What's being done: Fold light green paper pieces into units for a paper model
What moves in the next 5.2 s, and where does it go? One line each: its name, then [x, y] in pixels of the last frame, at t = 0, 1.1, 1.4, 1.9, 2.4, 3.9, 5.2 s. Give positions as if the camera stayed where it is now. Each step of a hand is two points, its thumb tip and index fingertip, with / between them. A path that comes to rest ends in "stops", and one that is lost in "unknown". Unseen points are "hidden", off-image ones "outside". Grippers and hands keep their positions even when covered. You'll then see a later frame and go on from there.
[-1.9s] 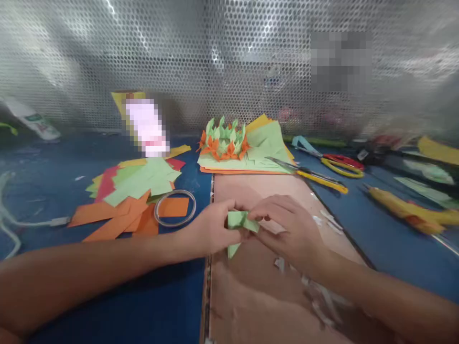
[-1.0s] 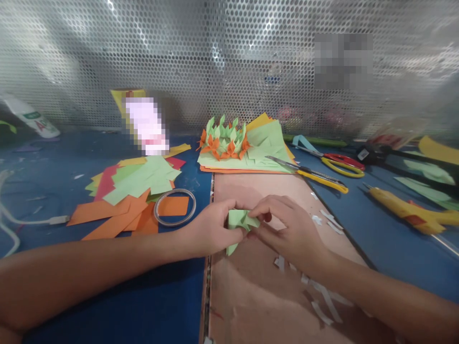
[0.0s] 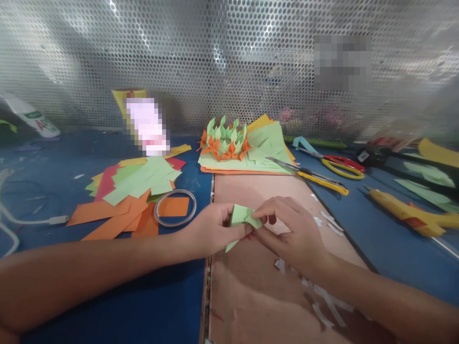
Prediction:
folded light green paper: [242, 219] [239, 217] [238, 220] [241, 222] [242, 223] [246, 216] [253, 233]
left hand: [255, 228]/[257, 231] [253, 228]/[256, 226] [253, 219]/[257, 227] [254, 224]/[253, 231] [255, 222]/[253, 230] stops
right hand: [257, 221]/[256, 222] [260, 227]/[251, 222] [259, 228]/[251, 224] [256, 216]/[257, 220] [255, 213]/[261, 223] [253, 221]/[255, 230] [257, 216]/[254, 203]

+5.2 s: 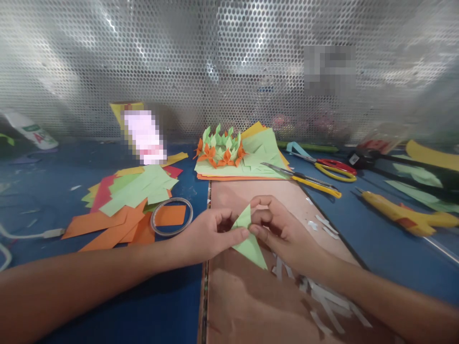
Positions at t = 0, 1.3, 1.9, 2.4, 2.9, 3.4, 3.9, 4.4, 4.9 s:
folded light green paper: [247, 240] [235, 211] [234, 211] [231, 213] [232, 215] stops
left hand: [252, 231]/[247, 236] [234, 207]/[235, 200] [236, 210]/[238, 210] [243, 215]/[246, 210] [246, 222]/[246, 231] [244, 220]/[251, 220] [247, 230]/[249, 238] [245, 231]/[254, 235] [244, 220]/[247, 223]
right hand: [251, 223]/[248, 209] [254, 221]/[255, 219] [255, 219]/[251, 220] [251, 224]/[245, 221] [247, 229]/[241, 230] [250, 229]/[248, 228] [248, 229]/[245, 236] [245, 231]/[243, 231] [251, 224]/[252, 224]

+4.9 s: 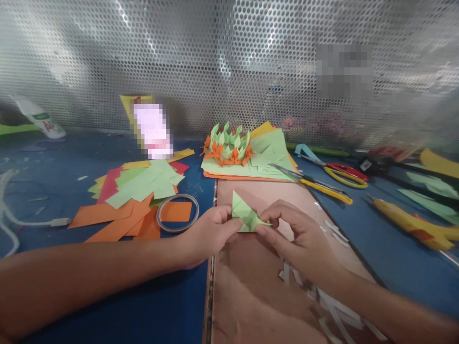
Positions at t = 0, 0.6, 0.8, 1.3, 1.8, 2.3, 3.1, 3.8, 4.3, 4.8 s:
left hand: [255, 221]/[257, 224] [254, 230]/[252, 218] [254, 229]/[252, 220] [257, 232]/[253, 221] [263, 236]/[256, 227] [255, 216]/[257, 225] [256, 220]/[262, 230] [258, 223]/[266, 233] [249, 218]/[258, 231] [251, 221]/[258, 235]
right hand: [261, 226]/[262, 226] [261, 229]/[261, 232] [261, 230]/[260, 231] [263, 231]/[257, 233] [255, 228]/[260, 237] [256, 225]/[260, 234] [259, 228]/[258, 230] [259, 230]/[256, 231] [254, 233]/[259, 230] [257, 234]/[254, 233]

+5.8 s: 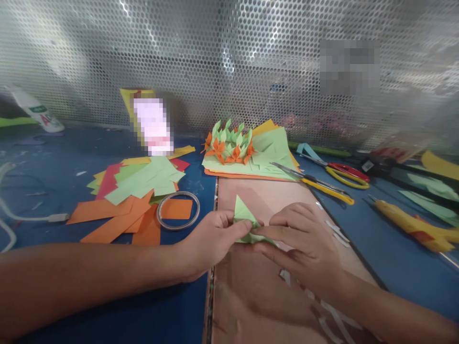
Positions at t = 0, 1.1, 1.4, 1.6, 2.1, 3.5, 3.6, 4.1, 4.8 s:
right hand: [256, 240]/[254, 234] [262, 229]/[264, 237] [262, 229]/[266, 237] [262, 229]/[265, 238] [257, 233]/[257, 234] [258, 240]/[262, 229] [258, 243]/[263, 235] [257, 233]/[262, 243] [256, 234]/[267, 244]

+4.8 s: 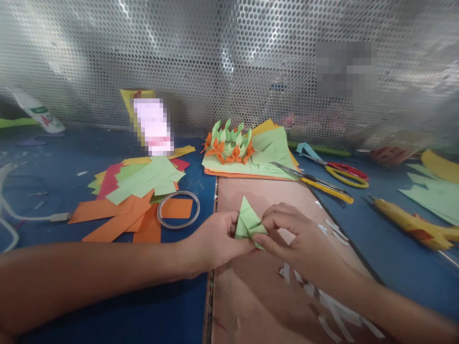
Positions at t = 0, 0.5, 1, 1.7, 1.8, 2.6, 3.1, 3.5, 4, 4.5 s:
left hand: [270, 247]/[263, 237] [265, 232]/[265, 231] [261, 219]/[266, 231] [257, 219]/[261, 228] [257, 221]/[261, 230] [260, 225]/[263, 227] [256, 219]/[257, 214] [258, 220]/[258, 215] [262, 232]/[255, 227] [259, 225]/[256, 230]
right hand: [256, 232]/[267, 242] [259, 230]/[269, 237] [257, 227]/[266, 233] [258, 227]/[258, 231] [258, 227]/[259, 233] [261, 223]/[267, 223] [257, 228]/[260, 232] [259, 230]/[265, 237] [262, 236]/[267, 247] [258, 233]/[273, 248]

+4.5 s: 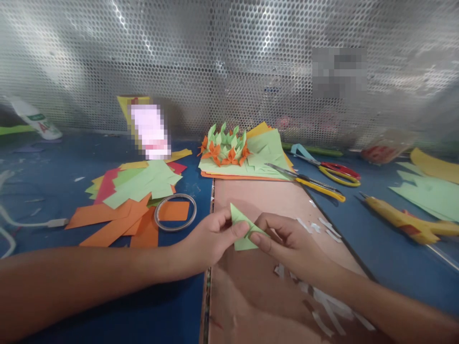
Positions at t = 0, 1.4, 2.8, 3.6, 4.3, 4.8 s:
left hand: [252, 223]/[250, 229] [256, 230]/[245, 239] [257, 234]/[253, 231] [257, 234]/[249, 230] [251, 227]/[247, 220] [253, 233]/[247, 223]

